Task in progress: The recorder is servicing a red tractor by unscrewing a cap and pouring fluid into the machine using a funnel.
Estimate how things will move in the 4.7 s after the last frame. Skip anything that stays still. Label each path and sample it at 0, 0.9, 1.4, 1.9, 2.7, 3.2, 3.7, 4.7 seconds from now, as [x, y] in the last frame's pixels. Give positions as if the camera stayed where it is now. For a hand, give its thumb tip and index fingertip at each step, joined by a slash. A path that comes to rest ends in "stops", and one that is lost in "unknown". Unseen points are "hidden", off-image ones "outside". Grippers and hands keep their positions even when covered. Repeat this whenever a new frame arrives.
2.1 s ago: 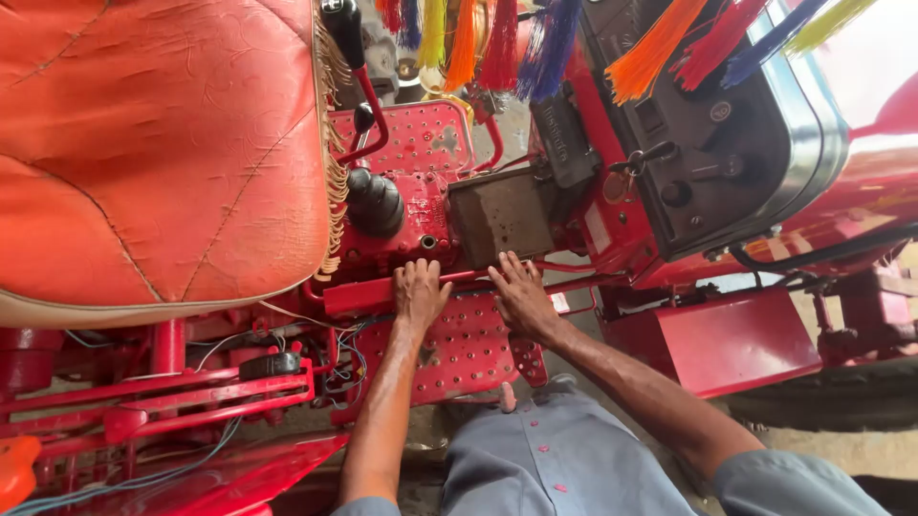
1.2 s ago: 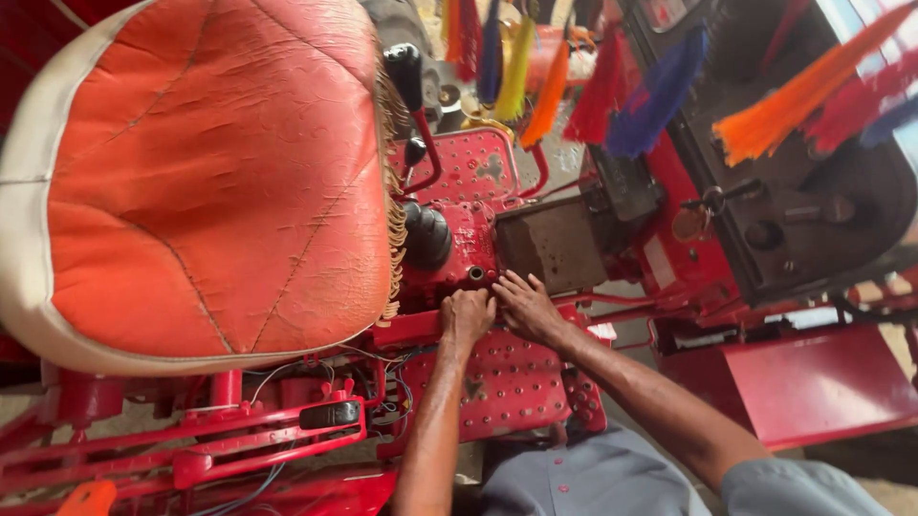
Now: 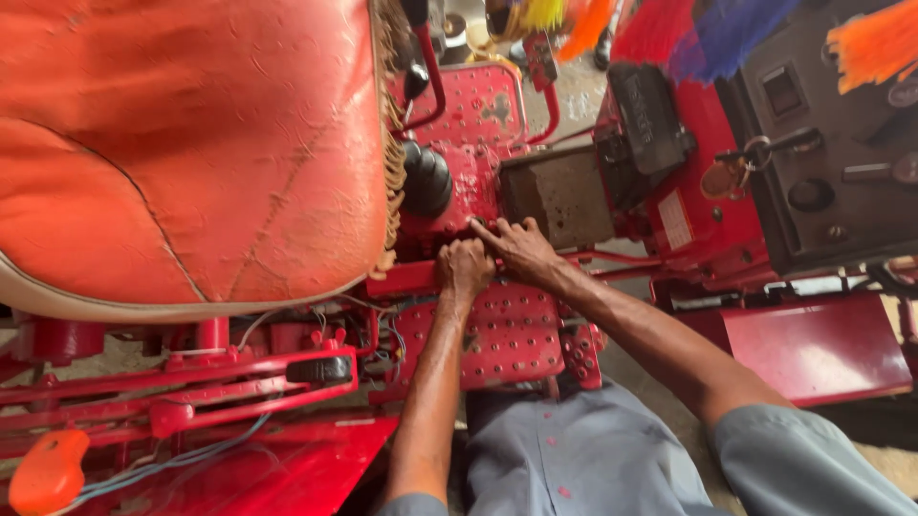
right hand: [498, 272]/[473, 220] [500, 267]/[491, 223] [474, 222]/[501, 240] [484, 231]/[495, 244] [487, 223]/[497, 244] [476, 234]/[497, 253] [493, 242]/[496, 246] [505, 233]/[506, 238]

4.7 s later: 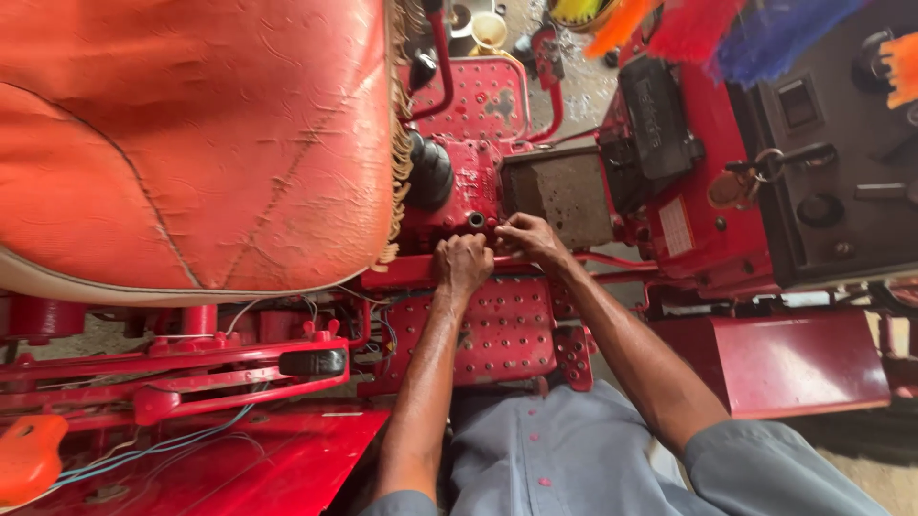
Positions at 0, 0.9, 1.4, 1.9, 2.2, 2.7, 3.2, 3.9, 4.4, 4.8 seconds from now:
right hand: [500, 226]/[501, 231] [501, 247]/[492, 202] [505, 229]/[495, 189] [503, 229]/[494, 189] [502, 191]/[489, 157] [501, 203]/[494, 165] [505, 181]/[499, 146] [503, 233]/[499, 207] [503, 211]/[490, 170] [510, 236]/[486, 201]

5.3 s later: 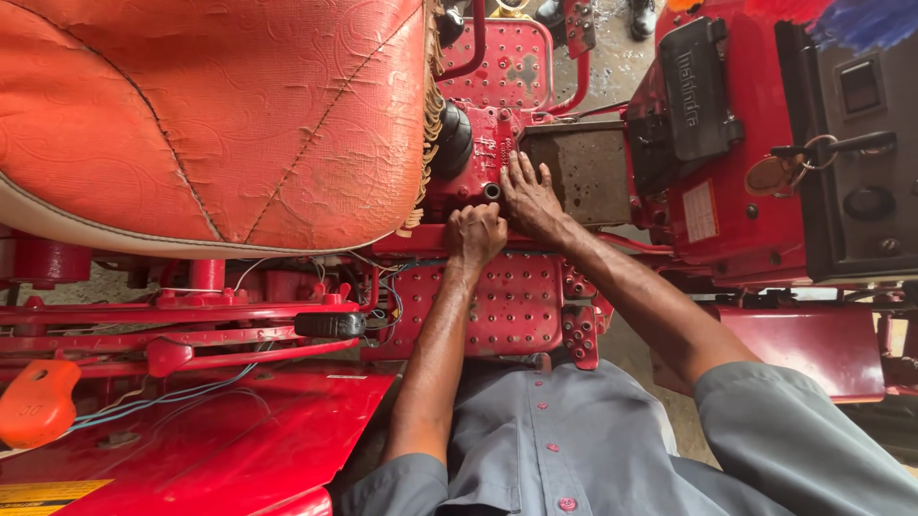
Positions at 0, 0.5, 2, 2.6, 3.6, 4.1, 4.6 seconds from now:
left hand: [498, 217]/[491, 219] [502, 215]/[494, 215] [498, 205]/[495, 201] [491, 189]/[488, 188] [493, 190]/[492, 180] [489, 188]/[485, 185] [480, 183]/[474, 174]
right hand: [511, 205]/[505, 166] [517, 225]/[505, 183] [521, 222]/[510, 191] [521, 207]/[497, 181] [504, 209]/[503, 167] [513, 181]/[513, 162] [513, 183]/[515, 154]

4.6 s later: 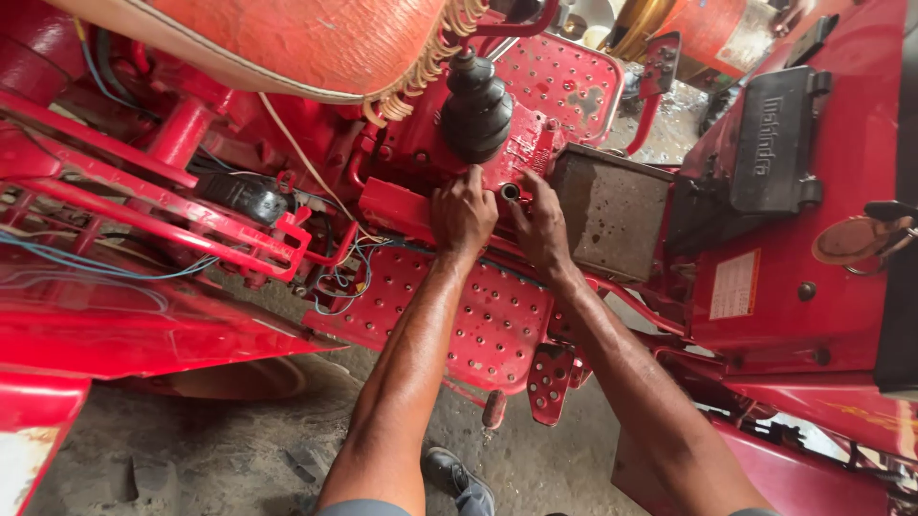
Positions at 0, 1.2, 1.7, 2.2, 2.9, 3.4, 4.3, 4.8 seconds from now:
left hand: [480, 187]/[477, 176] [489, 185]/[479, 163] [492, 186]/[477, 156] [488, 194]/[474, 164] [484, 188]/[471, 158] [486, 195]/[473, 170] stops
right hand: [516, 201]/[527, 169] [510, 198]/[518, 177] [530, 170]/[531, 166] [520, 18]/[512, 5] [500, 5]/outside [485, 11]/outside [536, 50]/[547, 46] [559, 86]/[556, 97]

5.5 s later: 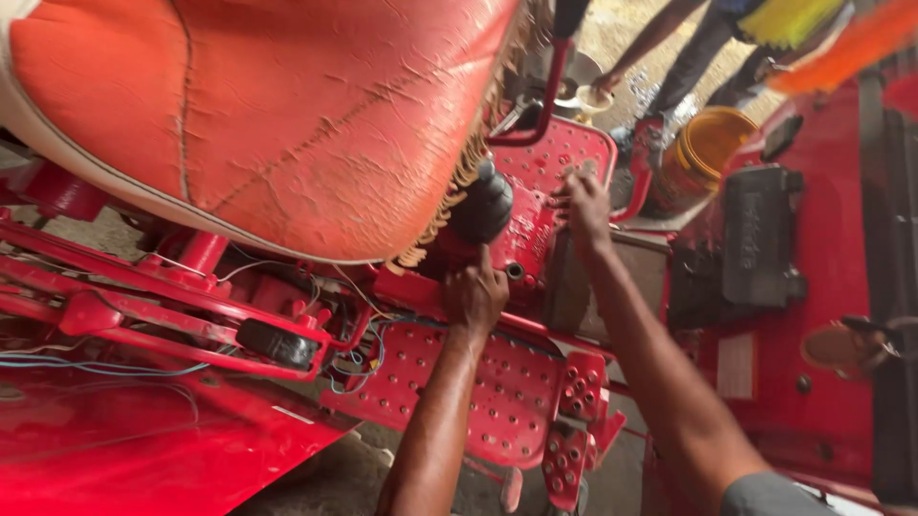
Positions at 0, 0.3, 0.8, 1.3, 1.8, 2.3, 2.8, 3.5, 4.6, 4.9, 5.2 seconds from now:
left hand: [495, 268]/[485, 246] [499, 269]/[493, 248] [503, 267]/[497, 253] [514, 262]/[494, 248] [512, 265]/[493, 252] [517, 265]/[494, 254] [516, 264]/[495, 254] [514, 262]/[496, 255] [505, 267]/[506, 257] [515, 278]/[517, 275] [507, 268]/[504, 269]
right hand: [572, 175]/[562, 180] [555, 282]/[550, 273] [544, 281]/[541, 259] [536, 276]/[537, 269] [537, 277]/[539, 274] [537, 278]/[541, 275] [534, 279]/[539, 278] [533, 277]/[540, 276] [548, 274]/[545, 267] stops

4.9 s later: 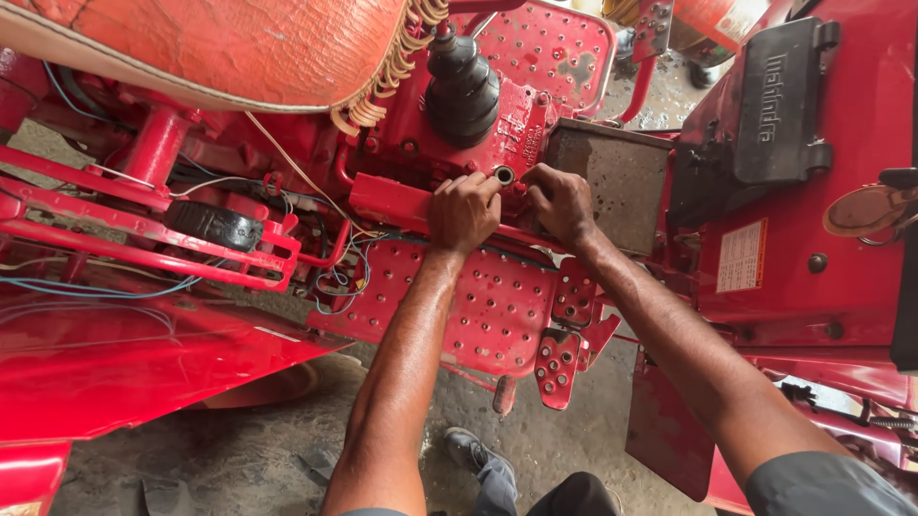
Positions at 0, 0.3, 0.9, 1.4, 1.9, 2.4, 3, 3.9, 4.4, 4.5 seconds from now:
metal wrench: hidden hidden hidden hidden hidden hidden hidden [573, 54] [577, 276] [565, 309]
left hand: [493, 188]/[495, 186] [484, 178]/[482, 179] [493, 169]/[485, 173] [499, 170]/[488, 177] [494, 169]/[486, 172] [491, 157]/[486, 165] [497, 176]/[493, 188] [509, 194]/[502, 203] [569, 319]/[541, 280] [574, 359]/[555, 325]
right hand: [529, 184]/[526, 177] [528, 183]/[525, 176] [530, 184]/[528, 177] [529, 182]/[527, 176] [528, 180]/[528, 175] [558, 114]/[549, 112] [527, 29]/[525, 21] [582, 40]/[575, 38] [627, 214]/[596, 222] [597, 250]/[569, 262]

